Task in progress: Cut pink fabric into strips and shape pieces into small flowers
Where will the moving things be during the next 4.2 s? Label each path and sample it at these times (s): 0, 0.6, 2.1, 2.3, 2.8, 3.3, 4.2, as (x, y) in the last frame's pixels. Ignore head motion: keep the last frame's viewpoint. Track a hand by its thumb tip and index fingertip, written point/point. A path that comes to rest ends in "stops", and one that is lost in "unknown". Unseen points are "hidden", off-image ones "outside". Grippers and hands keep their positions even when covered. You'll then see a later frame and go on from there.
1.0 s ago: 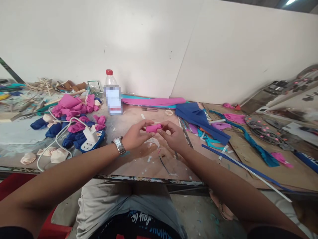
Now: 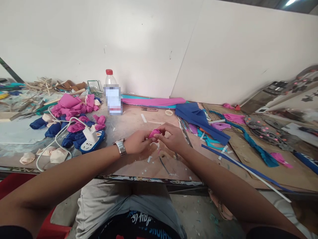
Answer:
small pink fabric piece: (155, 133) (156, 131) (154, 127) (155, 126) (155, 126) (157, 128) (155, 139)
left hand: (158, 138)/(158, 142) (158, 137)/(158, 141) (153, 133)/(152, 141) (156, 133)/(155, 139) (157, 134)/(157, 140) (157, 136)/(154, 143) (154, 135)/(151, 139)
right hand: (155, 135)/(157, 133) (154, 135)/(155, 135) (154, 135)/(152, 134) (155, 134)/(153, 134) (156, 133)/(156, 132) (156, 135)/(159, 123) (154, 135)/(154, 136)

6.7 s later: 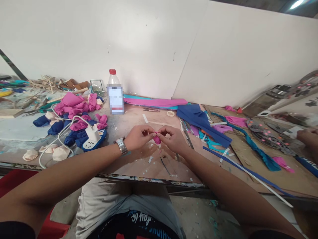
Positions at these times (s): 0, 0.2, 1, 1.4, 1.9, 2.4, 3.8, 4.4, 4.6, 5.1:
right hand: (157, 134)/(158, 136) (157, 134)/(157, 135) (153, 141)/(154, 135) (156, 138)/(156, 135) (155, 140)/(155, 137) (156, 138)/(156, 139) (157, 133)/(158, 135) (156, 133)/(157, 135) (157, 134)/(156, 135) (157, 136)/(156, 138)

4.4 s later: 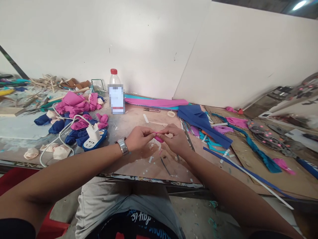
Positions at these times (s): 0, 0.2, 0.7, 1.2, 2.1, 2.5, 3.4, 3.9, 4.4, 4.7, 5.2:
small pink fabric piece: (159, 139) (158, 139) (157, 139) (156, 139) (158, 137) (159, 137) (161, 126) (162, 125) (161, 127) stops
left hand: (158, 134)/(158, 138) (157, 134)/(158, 138) (157, 134)/(158, 140) (158, 133)/(158, 139) (157, 131)/(157, 137) (157, 130)/(156, 135) (158, 134)/(156, 133) (157, 131)/(157, 128) (158, 135)/(157, 133) (158, 134)/(159, 133) (160, 138)/(160, 137)
right hand: (157, 133)/(158, 135) (158, 134)/(156, 135) (157, 136)/(156, 138) (159, 139)/(158, 140) (158, 133)/(160, 134) (156, 139)/(155, 134) (160, 134)/(157, 134) (163, 131)/(161, 128) (162, 136)/(156, 135) (161, 136)/(158, 135) (161, 136)/(160, 135)

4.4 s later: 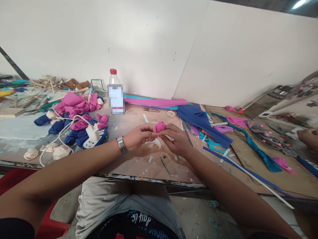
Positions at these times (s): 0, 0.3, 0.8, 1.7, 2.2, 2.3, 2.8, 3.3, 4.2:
small pink fabric piece: (160, 127) (159, 127) (159, 128) (161, 136) (162, 137) stops
left hand: (157, 135)/(157, 133) (158, 134)/(158, 133) (160, 138)/(159, 137) (159, 143)/(162, 143) (157, 139)/(156, 144) (156, 138)/(155, 143) (157, 136)/(158, 139) (157, 134)/(157, 136) (157, 135)/(157, 136)
right hand: (161, 135)/(156, 135) (160, 135)/(157, 135) (161, 135)/(160, 135) (155, 142)/(156, 135) (155, 139)/(157, 137) (155, 139)/(157, 137) (158, 135)/(159, 135) stops

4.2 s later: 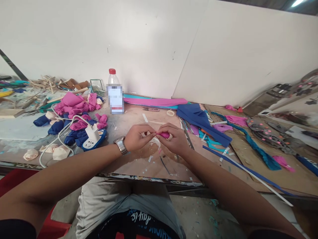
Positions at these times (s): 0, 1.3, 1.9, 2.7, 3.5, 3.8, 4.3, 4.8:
left hand: (156, 134)/(157, 135) (155, 131)/(153, 135) (157, 132)/(153, 138) (157, 133)/(153, 139) stops
right hand: (157, 135)/(157, 134) (156, 135)/(156, 126) (155, 137)/(155, 133) (156, 137)/(157, 132) (158, 135)/(155, 128) (156, 135)/(155, 130) stops

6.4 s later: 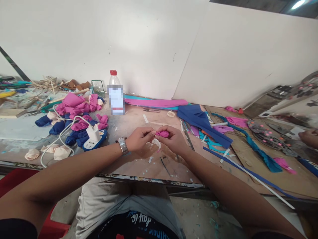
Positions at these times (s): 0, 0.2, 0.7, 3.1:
small pink fabric piece: (163, 134) (163, 133) (159, 123) hidden
left hand: (157, 132)/(151, 141) (157, 132)/(152, 140) (152, 122)/(151, 132) (154, 126)/(154, 138)
right hand: (155, 137)/(156, 133) (155, 137)/(156, 132) (154, 126)/(157, 117) (149, 109)/(149, 109)

